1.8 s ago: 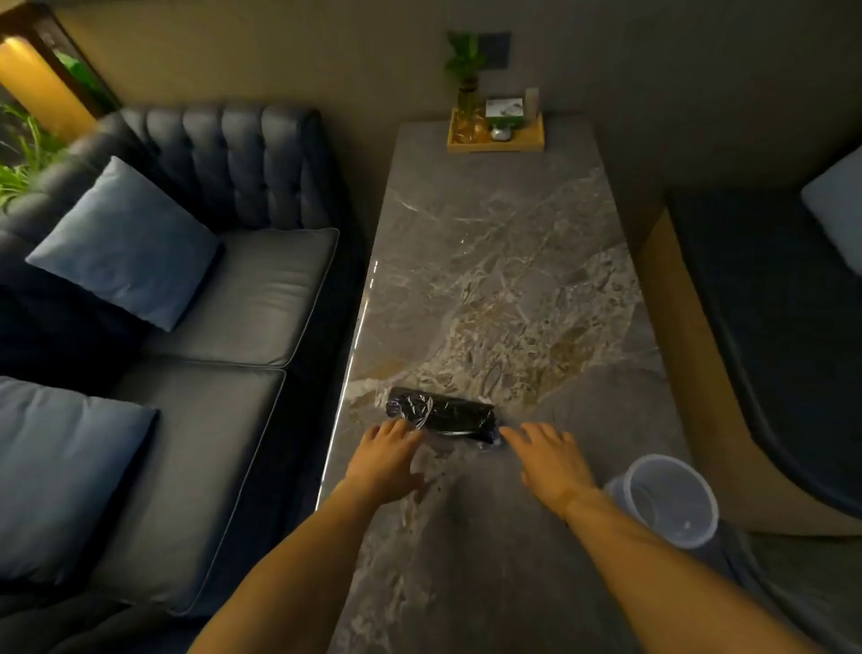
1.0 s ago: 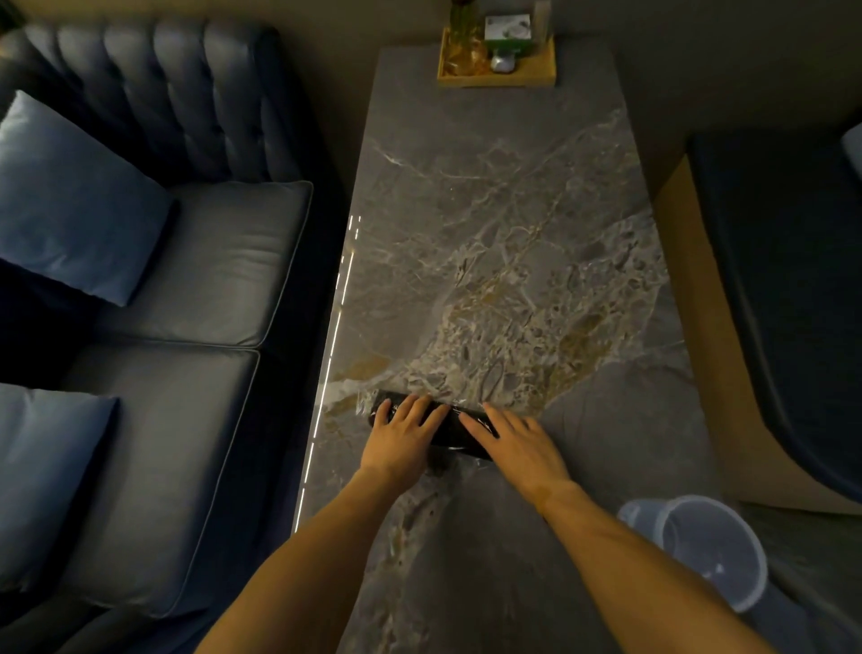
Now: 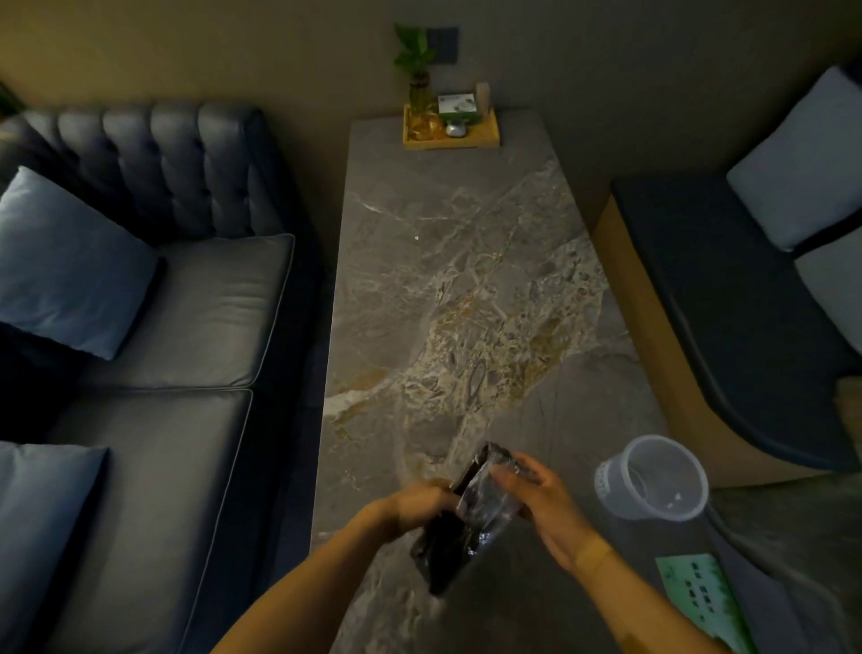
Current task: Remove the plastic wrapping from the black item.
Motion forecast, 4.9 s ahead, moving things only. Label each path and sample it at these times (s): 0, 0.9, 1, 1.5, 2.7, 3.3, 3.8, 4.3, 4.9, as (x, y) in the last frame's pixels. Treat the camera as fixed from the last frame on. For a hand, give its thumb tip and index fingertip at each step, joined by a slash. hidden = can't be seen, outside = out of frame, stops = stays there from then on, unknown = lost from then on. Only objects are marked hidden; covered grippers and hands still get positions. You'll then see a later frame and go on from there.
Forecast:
bundle of black straws: (466, 519) (516, 605) (531, 606) (555, 616) (553, 605) (549, 600) (535, 577) (532, 538) (565, 512)
clear plastic wrapping: (471, 514) (518, 592) (533, 593) (558, 606) (553, 584) (550, 578) (538, 558) (537, 532) (576, 511)
left hand: (465, 515)/(474, 514) (491, 572)/(514, 529) (499, 574)/(517, 539) (521, 522)/(517, 521) (507, 507)/(505, 508) (520, 514)/(514, 510) (502, 498)/(493, 489) (521, 476)/(512, 467) (568, 488)/(553, 453)
right hand: (490, 477)/(488, 462) (493, 550)/(484, 524) (507, 578)/(493, 533) (527, 572)/(512, 536) (510, 548)/(527, 509) (545, 522)/(529, 472) (575, 477)/(575, 473) (580, 479)/(562, 449) (557, 469)/(563, 462)

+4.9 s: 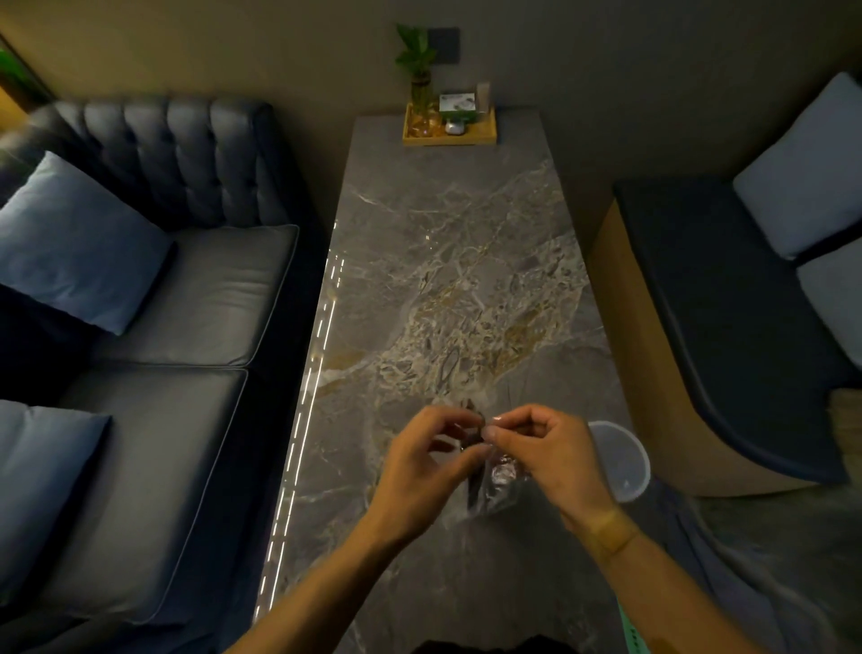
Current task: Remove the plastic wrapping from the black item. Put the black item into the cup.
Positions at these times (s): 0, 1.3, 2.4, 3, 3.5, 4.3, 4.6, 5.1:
bundle of black straws: (482, 472) (479, 445) (466, 428) (467, 445) (465, 430) (482, 425) (492, 421) (530, 426)
clear plastic wrapping: (493, 472) (477, 449) (438, 427) (451, 432) (492, 436) (529, 441) (543, 435) (561, 429)
left hand: (489, 451)/(479, 419) (438, 406)/(440, 406) (396, 500)/(405, 468) (374, 445)/(373, 447) (383, 398)/(379, 394) (426, 394)/(425, 389) (446, 382)/(449, 376) (488, 363)/(495, 359)
right hand: (485, 435)/(490, 429) (521, 407)/(526, 391) (461, 383)/(463, 383) (538, 383)/(541, 383) (642, 428)/(632, 428) (649, 441)/(646, 441) (661, 445)/(659, 444) (667, 454)/(664, 453)

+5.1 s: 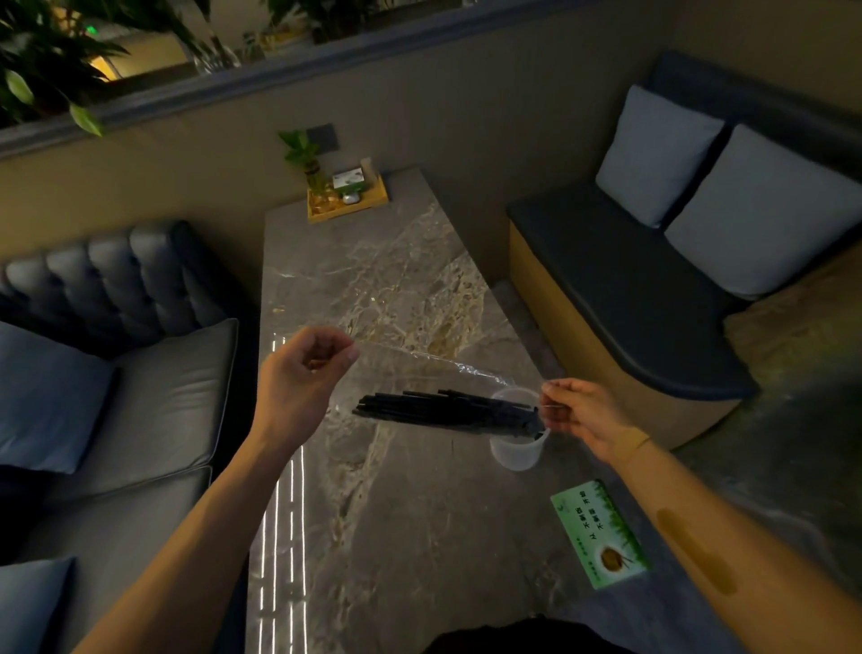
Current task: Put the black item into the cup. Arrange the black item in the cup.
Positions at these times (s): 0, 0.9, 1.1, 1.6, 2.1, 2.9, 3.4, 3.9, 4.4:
bundle of black straws: (450, 413) (476, 400) (497, 403) (509, 422) stops
clear plastic wrapping: (442, 391) (477, 360) (486, 351) (466, 328) (381, 321) (336, 565) (347, 586) (343, 583) (358, 562)
left hand: (357, 351)/(354, 343) (432, 282)/(433, 273) (446, 268)/(446, 259) (433, 234)/(433, 221) (278, 239)/(270, 226) (228, 570)/(227, 571) (262, 585)/(259, 574) (256, 583)/(249, 565) (340, 566)/(347, 540)
right hand: (544, 391)/(541, 390) (565, 392)/(564, 392) (567, 393)/(567, 394) (553, 390)/(549, 392) (511, 354)/(508, 358) (414, 496)/(418, 475) (436, 523)/(430, 520) (430, 535)/(446, 509) (477, 537)/(485, 521)

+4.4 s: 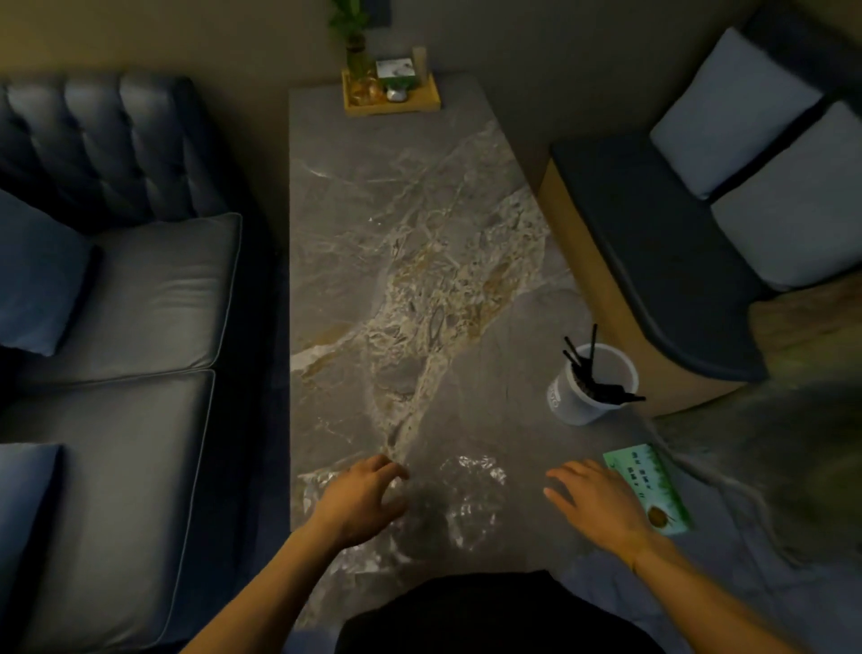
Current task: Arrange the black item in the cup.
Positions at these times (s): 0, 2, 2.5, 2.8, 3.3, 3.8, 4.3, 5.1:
bundle of black straws: (597, 382) (623, 348) (606, 362) (628, 353) (608, 360) (588, 367) stops
left hand: (409, 498)/(408, 471) (649, 336)/(645, 331) (646, 341)/(635, 336) (652, 332)/(640, 334) (640, 340)/(625, 344) (572, 330)/(577, 330) (592, 328)/(561, 318) (557, 406)/(555, 406)

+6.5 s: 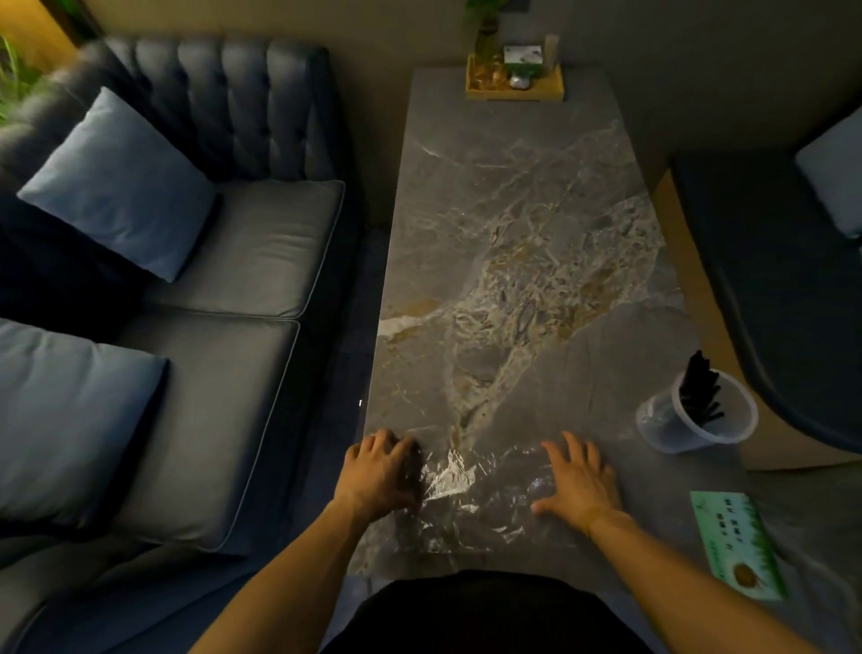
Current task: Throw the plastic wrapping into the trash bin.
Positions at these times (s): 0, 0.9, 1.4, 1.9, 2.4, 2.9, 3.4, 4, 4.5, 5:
clear plastic wrapping: (471, 496) (573, 529) outside outside outside outside outside hidden hidden hidden
left hand: (418, 506)/(415, 442) (537, 495)/(536, 489) outside outside outside outside outside unknown
right hand: (530, 507)/(547, 443) (620, 503)/(626, 486) outside outside outside outside outside unknown

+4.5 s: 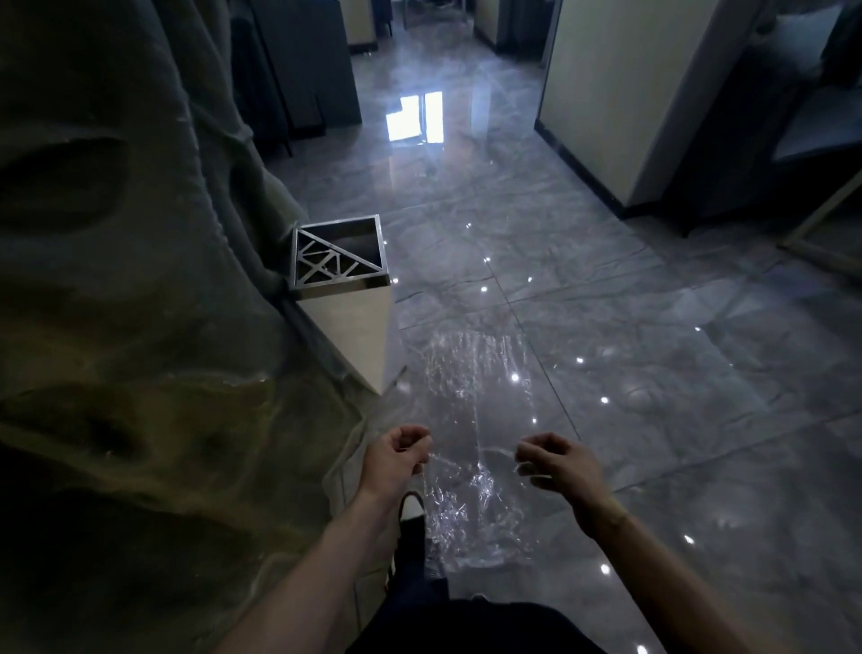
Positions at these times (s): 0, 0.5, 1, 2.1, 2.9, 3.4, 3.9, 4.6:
clear plastic wrapping: (477, 452) (445, 339) (433, 279) (446, 192) (369, 197) (372, 203) stops
left hand: (429, 443)/(430, 435) (404, 333)/(405, 328) (399, 276)/(402, 274) (411, 202)/(413, 201) (360, 216)/(359, 219) (380, 221)/(380, 223) (386, 219)/(385, 216) (380, 236)/(379, 230)
right hand: (520, 447)/(518, 448) (482, 328)/(482, 331) (469, 267)/(469, 270) (462, 168)/(462, 173) (364, 174)/(367, 176) (358, 183)/(360, 186) (357, 189)/(351, 196) (356, 177)/(354, 187)

